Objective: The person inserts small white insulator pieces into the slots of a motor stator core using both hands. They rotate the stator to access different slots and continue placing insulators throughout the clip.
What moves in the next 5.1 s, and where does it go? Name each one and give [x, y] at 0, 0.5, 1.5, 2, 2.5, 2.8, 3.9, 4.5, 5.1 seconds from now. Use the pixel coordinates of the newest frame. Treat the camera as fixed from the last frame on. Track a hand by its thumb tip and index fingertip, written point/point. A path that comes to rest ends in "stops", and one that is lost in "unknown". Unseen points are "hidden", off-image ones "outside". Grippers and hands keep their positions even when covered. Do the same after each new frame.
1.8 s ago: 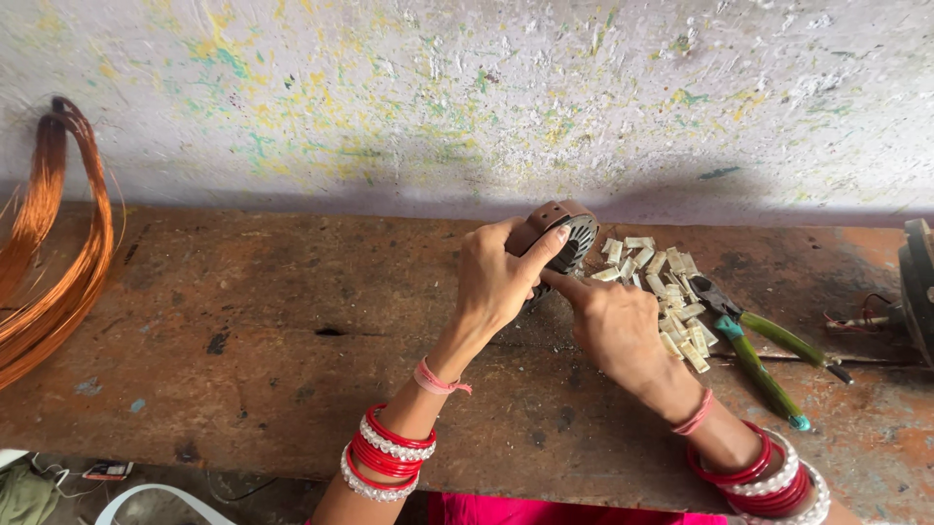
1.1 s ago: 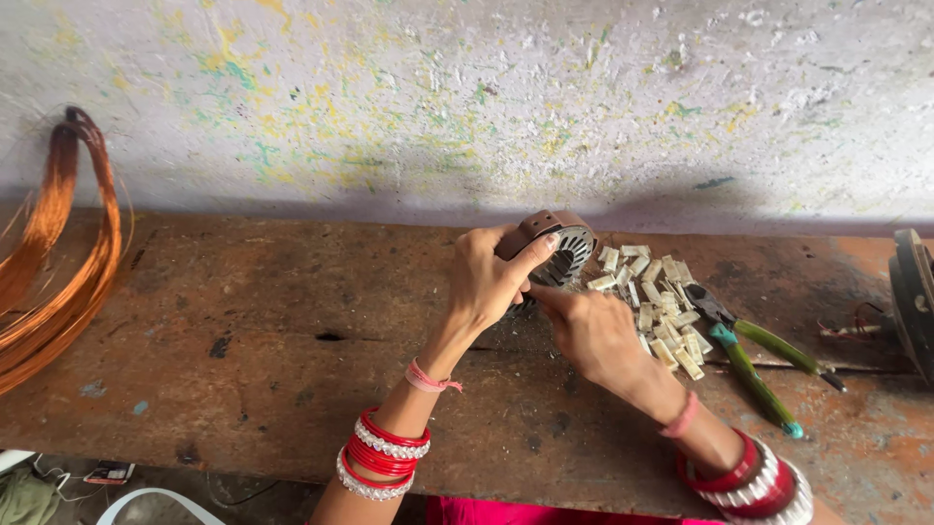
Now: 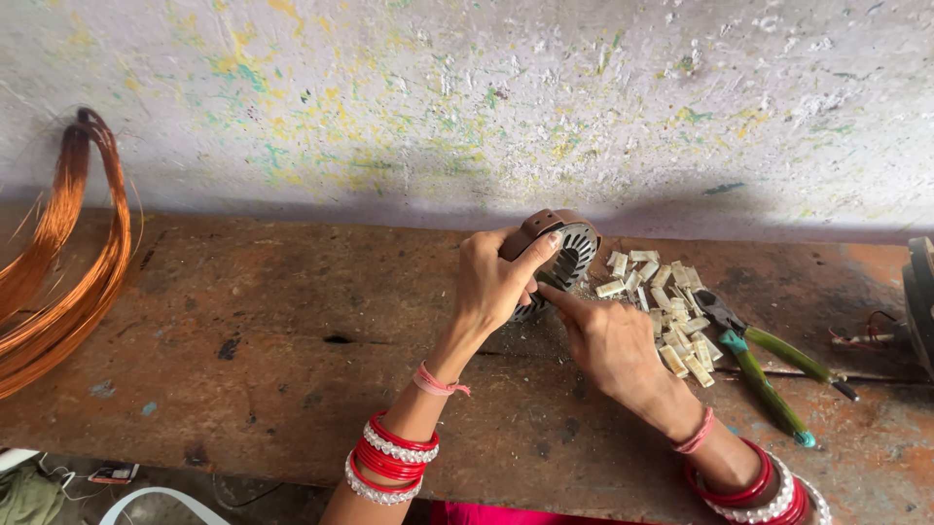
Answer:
slotted metal motor stator core: [552, 260] [553, 262] [546, 262] [547, 262] [546, 262] [547, 263] [541, 260] [526, 256] [526, 257]
thin dark metal file: [552, 289] [555, 301] [560, 320] [572, 288] [569, 284] [554, 293] [540, 296] [533, 292] [555, 282]
left hand: [553, 236]/[544, 256] [554, 243]/[546, 259] [541, 235]/[538, 253] [546, 237]/[543, 254] [543, 235]/[540, 255] [547, 237]/[539, 261] [535, 234]/[533, 248] [510, 217]/[512, 250] [509, 219]/[513, 245]
right hand: [570, 318]/[547, 286] [570, 319]/[537, 286] [561, 336]/[534, 301] [609, 311]/[559, 273] [609, 315]/[557, 270] [589, 328]/[545, 284] [577, 330]/[543, 284] [560, 318]/[533, 287] [584, 323]/[547, 280]

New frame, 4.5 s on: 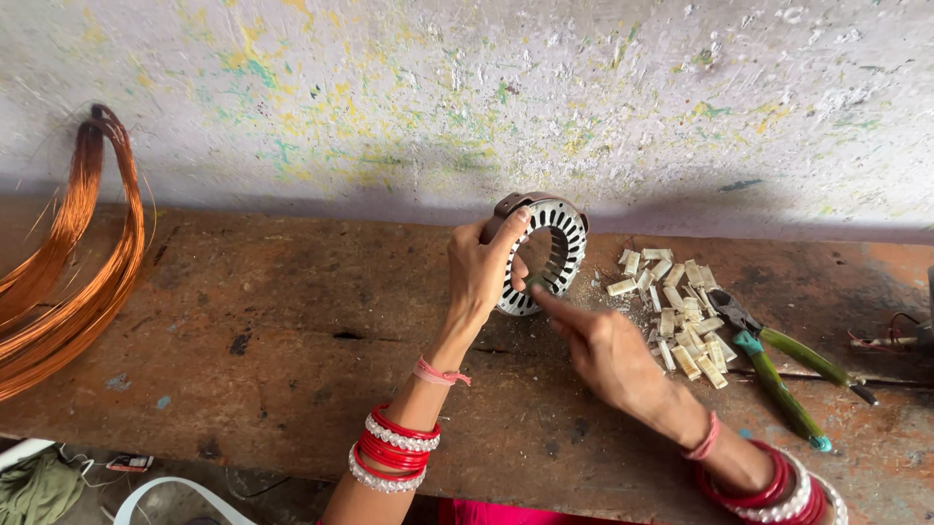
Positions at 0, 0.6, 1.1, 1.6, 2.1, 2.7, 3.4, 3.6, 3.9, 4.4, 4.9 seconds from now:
slotted metal motor stator core: [536, 252] [536, 253] [544, 254] [546, 255] [550, 254] [539, 255] [540, 266] [521, 273] [537, 274] [555, 271] [554, 271]
thin dark metal file: [543, 289] [565, 279] [544, 291] [547, 290] [555, 287] [534, 298] [638, 235] [612, 249] [612, 250] [641, 228] [645, 222]
left hand: [520, 213]/[522, 247] [519, 215]/[523, 242] [532, 217]/[533, 242] [535, 218]/[537, 243] [543, 223]/[539, 249] [524, 217]/[516, 247] [529, 242]/[522, 257] [514, 222]/[520, 239] [534, 228]/[523, 259] [537, 234]/[548, 242] [550, 232]/[549, 264]
right hand: [570, 315]/[543, 284] [595, 321]/[557, 277] [565, 325]/[539, 290] [568, 317]/[543, 286] [588, 317]/[551, 275] [562, 338]/[530, 295] [642, 257]/[636, 223] [618, 264]/[607, 236] [622, 266]/[605, 239] [647, 248]/[636, 218] [647, 246]/[647, 201]

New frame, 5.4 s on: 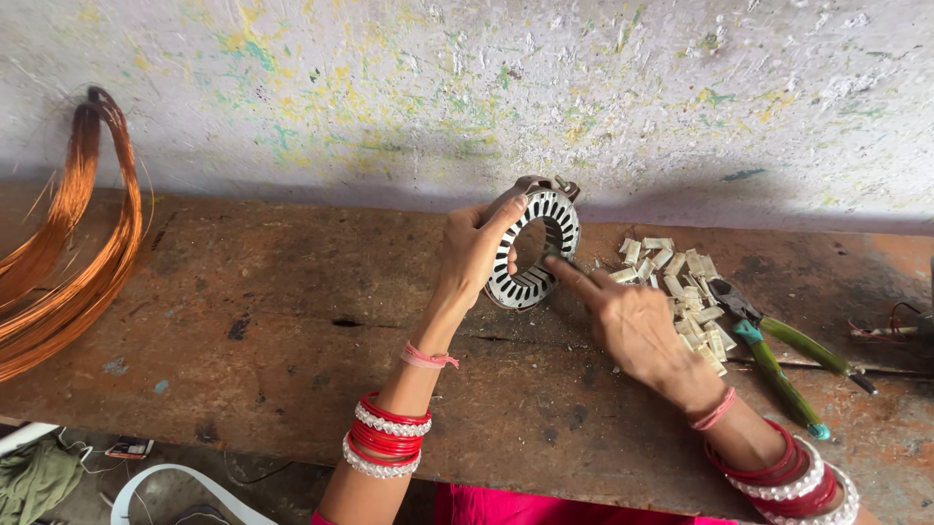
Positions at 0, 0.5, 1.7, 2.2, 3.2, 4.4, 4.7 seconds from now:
slotted metal motor stator core: [530, 244] [533, 248] [553, 257] [564, 254] stops
thin dark metal file: [569, 265] [541, 284] [559, 276] [558, 290] hidden [567, 318] [571, 325]
left hand: [518, 202]/[523, 229] [524, 208]/[528, 222] [556, 238]/[544, 246] [577, 247]/[556, 249] [577, 258]/[554, 260] [574, 247]/[554, 246] [576, 248]/[554, 250]
right hand: [611, 292]/[555, 257] [569, 320]/[538, 277] [597, 307]/[554, 272] [580, 311]/[553, 288] [571, 316]/[545, 299] [560, 337]/[547, 285] [547, 350]/[547, 286]

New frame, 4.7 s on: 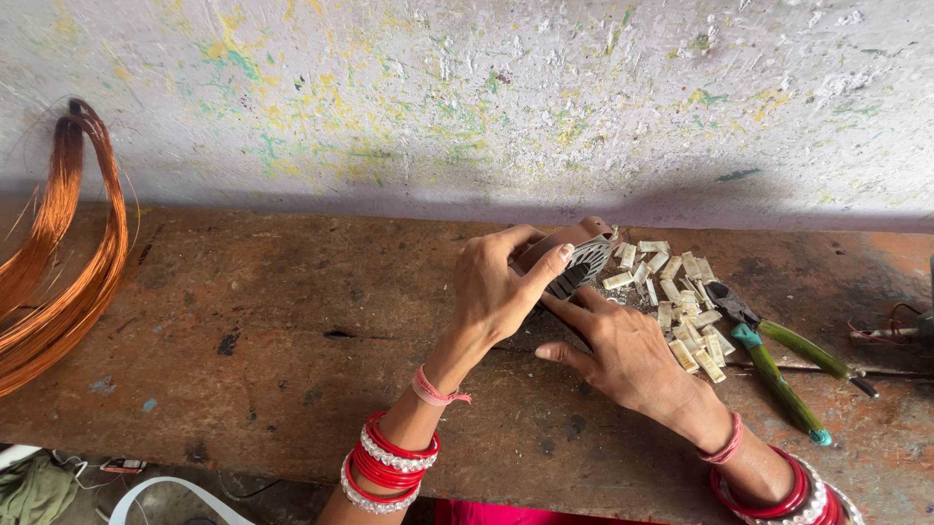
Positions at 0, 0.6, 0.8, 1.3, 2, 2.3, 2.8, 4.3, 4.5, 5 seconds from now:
thin dark metal file: [568, 330] [554, 312] [557, 318] [549, 307] [573, 319] [557, 293] [564, 316] [550, 315] [570, 277] [563, 297]
left hand: [571, 253]/[549, 254] [560, 249]/[549, 263] [562, 246]/[547, 264] [559, 248]/[548, 262] [559, 249]/[548, 262] [560, 249]/[544, 245] [564, 257]/[551, 241] [560, 247]/[550, 246] [563, 247]/[547, 239] [564, 253]/[545, 233]
right hand: [544, 356]/[543, 290] [560, 321]/[546, 302] [560, 325]/[540, 305] [556, 316]/[541, 301] [564, 325]/[542, 303] [571, 312]/[547, 276] [562, 332]/[549, 291] [557, 331]/[542, 291] [588, 304]/[559, 276] [571, 322]/[553, 284]

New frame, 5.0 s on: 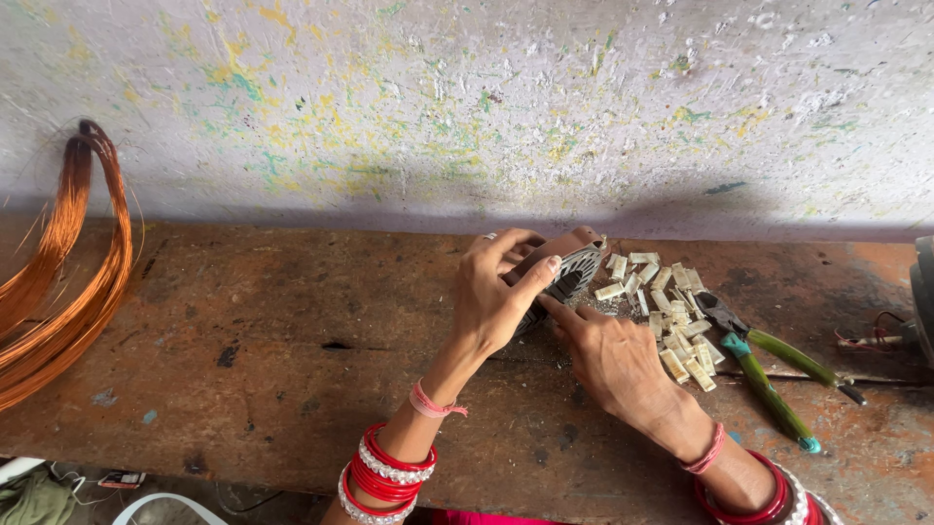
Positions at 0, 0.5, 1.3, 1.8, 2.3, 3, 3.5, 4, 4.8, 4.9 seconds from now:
slotted metal motor stator core: [555, 276] [558, 271] [564, 267] [555, 275] [553, 273] [545, 277] [531, 265] [537, 248] [552, 264] [556, 262]
thin dark metal file: [558, 308] [550, 329] [552, 325] [621, 293] [620, 269] [606, 283] [624, 271] [626, 270] [587, 303] [577, 289]
left hand: [557, 265]/[540, 245] [565, 264]/[554, 253] [567, 263]/[558, 250] [566, 260]/[545, 225] [557, 257]/[533, 197] [583, 326]/[564, 284] [570, 283]/[541, 226] [522, 242]/[510, 237] [553, 265]/[529, 267] [562, 268]/[533, 270]
right hand: [567, 333]/[549, 296] [554, 335]/[528, 311] [562, 330]/[540, 311] [607, 305]/[597, 291] [617, 277]/[610, 263] [604, 297]/[593, 277] [617, 274]/[611, 259] [617, 271]/[614, 259] [579, 307]/[569, 287] [588, 304]/[564, 276]

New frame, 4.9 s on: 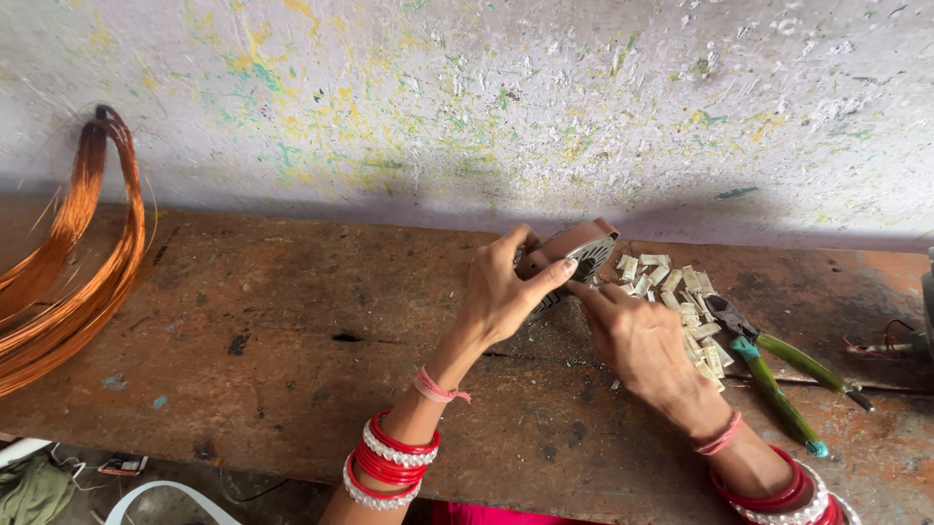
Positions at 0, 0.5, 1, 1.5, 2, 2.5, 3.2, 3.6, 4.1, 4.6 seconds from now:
thin dark metal file: [584, 290] [575, 297] [566, 304] [557, 311] [562, 319] [570, 332] [563, 324] stops
left hand: [571, 268]/[541, 270] [574, 277]/[554, 260] [567, 270]/[548, 261] [560, 263]/[545, 279] [563, 267]/[553, 273] [569, 277]/[560, 271] stops
right hand: [594, 305]/[571, 277] [580, 311]/[560, 291] [567, 316]/[550, 288] [565, 308]/[553, 287] [576, 330]/[548, 298] [585, 343]/[552, 306] [571, 337]/[546, 302] [569, 336]/[546, 303] [582, 335]/[552, 304] [583, 337]/[558, 298]

